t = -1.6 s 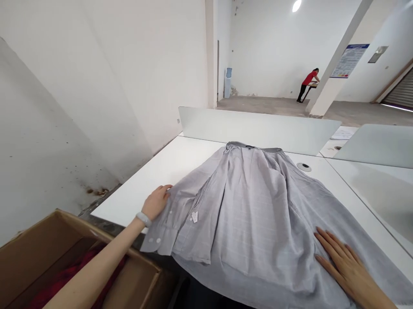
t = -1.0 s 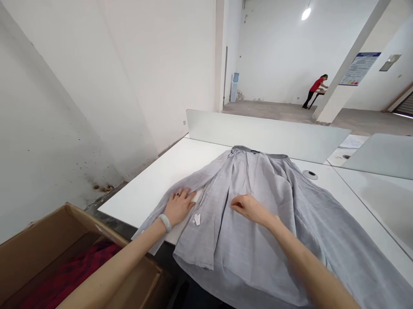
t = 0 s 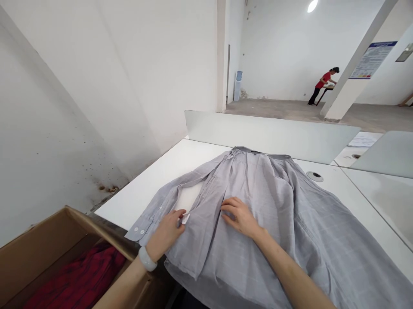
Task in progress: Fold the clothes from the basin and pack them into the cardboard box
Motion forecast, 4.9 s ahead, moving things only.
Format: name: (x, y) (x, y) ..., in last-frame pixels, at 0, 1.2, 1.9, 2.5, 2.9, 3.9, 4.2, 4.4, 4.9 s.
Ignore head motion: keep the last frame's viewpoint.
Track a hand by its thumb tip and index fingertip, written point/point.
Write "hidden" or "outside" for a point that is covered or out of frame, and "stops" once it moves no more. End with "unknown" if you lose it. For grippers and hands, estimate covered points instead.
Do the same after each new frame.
left hand: (181, 224)/(187, 213) (180, 276)/(202, 258) (235, 282)/(247, 279) outside (182, 279)/(186, 284) (178, 272)/(178, 270) (177, 268)/(180, 260) (176, 275)/(176, 268) (170, 276)/(171, 267)
right hand: (224, 216)/(220, 213) (241, 208)/(242, 195) (252, 197)/(249, 194) (250, 198)/(247, 194) (250, 200)/(247, 195) (251, 197)/(248, 192) (255, 303)/(252, 308) outside outside

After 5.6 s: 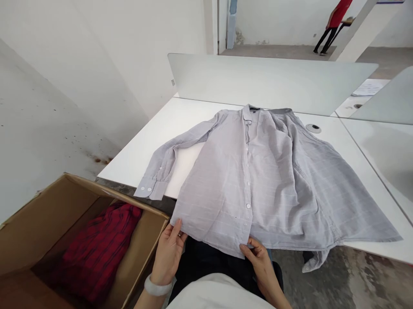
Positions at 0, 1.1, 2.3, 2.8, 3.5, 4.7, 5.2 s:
light gray button-up shirt: (259, 176) (254, 171) (258, 177) (259, 178) (263, 177) (245, 173) (242, 173)
left hand: (184, 219)/(183, 214) (243, 116)/(252, 118) (251, 115)/(254, 115) (253, 114)/(259, 111) (277, 125)/(280, 123) (258, 115)/(259, 120) (258, 116)/(259, 120)
right hand: (241, 246)/(236, 242) (251, 138)/(247, 140) (250, 180)/(247, 181) (324, 215)/(322, 209) (376, 178)/(368, 181) unknown

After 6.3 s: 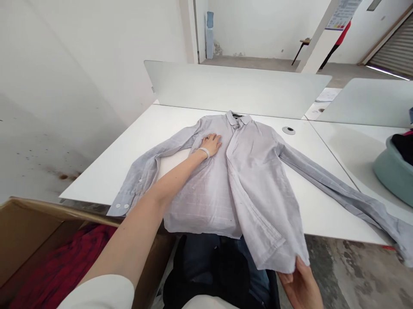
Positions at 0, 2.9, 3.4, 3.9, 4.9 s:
left hand: (220, 143)/(221, 136) (234, 123)/(236, 123) (234, 120)/(237, 120) (251, 172)/(250, 171) (218, 222)/(230, 221)

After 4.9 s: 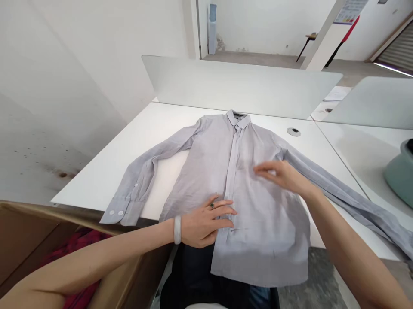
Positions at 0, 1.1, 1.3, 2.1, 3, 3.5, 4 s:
light gray button-up shirt: (232, 179) (234, 168) (238, 174) (235, 174) (239, 170) (237, 173) (235, 172)
left hand: (218, 233)/(231, 231) (223, 227)/(234, 218) (223, 214)/(233, 200) (208, 145)/(213, 140) (205, 112)/(207, 112) (249, 122)/(248, 121) (246, 122)/(246, 121)
right hand: (260, 175)/(253, 175) (241, 123)/(240, 123) (241, 121)/(241, 124) (262, 117)/(261, 123) (273, 131)/(272, 133) (284, 127)/(280, 129) (282, 125)/(283, 128)

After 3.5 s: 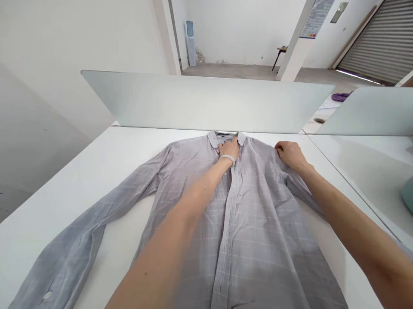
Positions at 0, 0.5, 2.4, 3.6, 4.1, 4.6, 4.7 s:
light gray button-up shirt: (229, 210) (226, 209) (224, 206) (212, 206) (210, 204) (198, 224) (198, 229)
left hand: (237, 145)/(236, 142) (233, 144)/(233, 142) (252, 141)/(253, 134) (187, 215)/(194, 194) outside/(212, 285) outside/(195, 296) outside/(195, 303)

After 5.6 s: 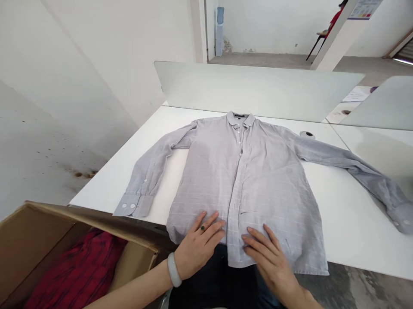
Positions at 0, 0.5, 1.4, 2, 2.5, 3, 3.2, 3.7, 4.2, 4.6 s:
light gray button-up shirt: (239, 179) (240, 178) (243, 176) (245, 176) (244, 176) (246, 173) (246, 173) (240, 171) (243, 164) (242, 163)
left hand: (215, 237)/(225, 233) (225, 254)/(235, 241) (231, 254)/(245, 235) (236, 251)/(250, 235) (235, 246)/(249, 235) (241, 230)/(250, 214) (248, 153)/(248, 149) (245, 119)/(243, 120) (237, 121)/(239, 122) (238, 119)/(240, 121)
right hand: (257, 254)/(243, 248) (271, 266)/(255, 259) (319, 272)/(310, 258) (321, 271)/(317, 254) (347, 276)/(346, 268) unknown

